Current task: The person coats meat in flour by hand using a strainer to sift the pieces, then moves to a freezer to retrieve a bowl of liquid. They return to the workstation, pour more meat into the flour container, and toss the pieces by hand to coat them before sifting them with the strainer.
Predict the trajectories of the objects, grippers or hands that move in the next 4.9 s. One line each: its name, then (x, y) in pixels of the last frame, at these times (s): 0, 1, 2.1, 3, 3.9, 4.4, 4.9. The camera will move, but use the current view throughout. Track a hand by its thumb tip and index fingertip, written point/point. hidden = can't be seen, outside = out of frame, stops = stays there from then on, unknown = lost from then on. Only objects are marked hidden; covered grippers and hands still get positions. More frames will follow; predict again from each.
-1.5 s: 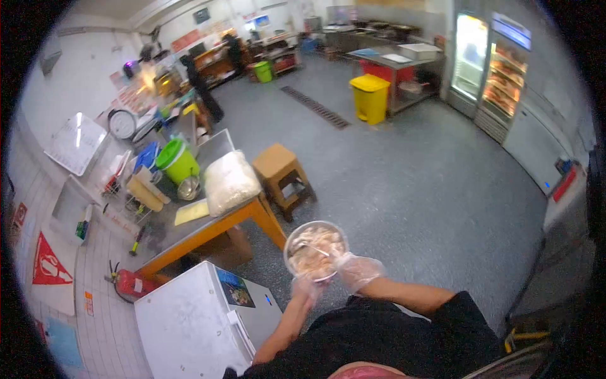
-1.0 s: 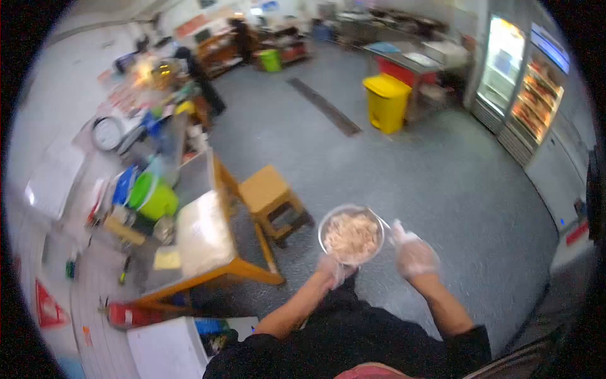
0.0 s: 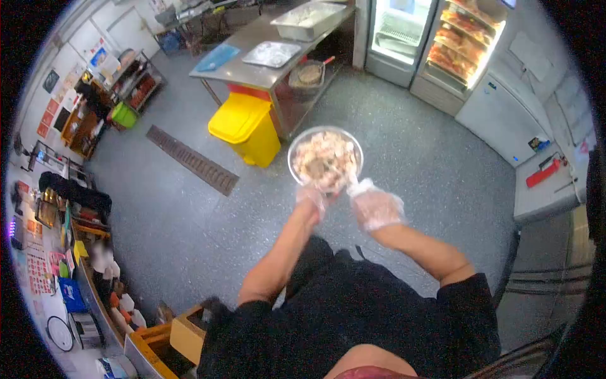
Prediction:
round steel bowl: (325, 159) (331, 20) (291, 9) (276, 3) (282, 4) outside outside
metal serving spoon: (327, 168) (340, 2) (300, 6) hidden (287, 4) (284, 6) outside
pile of raw meat pieces: (325, 160) (334, 34) (289, 24) (272, 21) (285, 24) (292, 25) (292, 25)
left hand: (317, 173)/(320, 165) (329, 23)/(328, 23) (292, 11)/(289, 13) (280, 9)/(267, 2) (282, 10)/(276, 1) (280, 1)/outside (278, 1)/outside
right hand: (359, 200)/(359, 197) (356, 0)/(354, 1) (305, 3)/(307, 4) (289, 11)/(283, 11) (305, 4)/(304, 5) (295, 5)/(289, 7) outside

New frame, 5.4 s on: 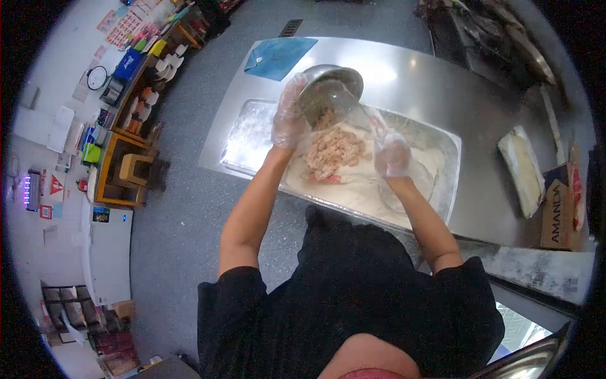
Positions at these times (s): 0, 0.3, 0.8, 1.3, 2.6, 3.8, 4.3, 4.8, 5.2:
round steel bowl: (329, 96) (320, 95) (336, 93) (298, 93) (210, 135) stops
metal serving spoon: (348, 98) (351, 124) (358, 127) (322, 104) (213, 140) stops
round mesh strainer with red handle: (408, 189) (408, 189) (408, 189) (408, 189) (408, 189) (419, 160) (425, 178) (422, 275) (354, 199)
left hand: (299, 102)/(302, 78) (291, 108)/(291, 79) (302, 105)/(323, 86) (273, 113)/(266, 87) (205, 149)/(206, 148) (201, 142)/(196, 131) (208, 214)/(201, 203) (224, 283)/(234, 272) (238, 292)/(259, 288)
right hand: (376, 136)/(371, 117) (376, 141)/(372, 121) (388, 151)/(387, 150) (362, 122)/(363, 120) (344, 177)/(353, 176) (420, 219)/(424, 211) (423, 248)/(433, 239) (403, 327)/(409, 316) (357, 223)/(356, 222)

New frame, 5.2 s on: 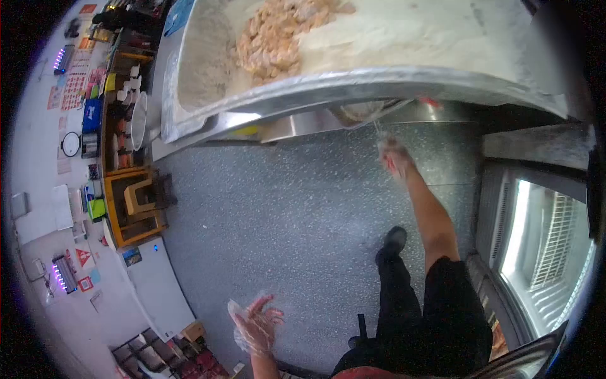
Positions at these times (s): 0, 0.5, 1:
round mesh strainer with red handle: (365, 110) (349, 114) (349, 114)
left hand: (230, 310)/(262, 294) (203, 309)/(222, 257) (109, 303)/(106, 268)
right hand: (383, 143)/(382, 142) (343, 243)/(353, 231) (162, 335)/(161, 328)

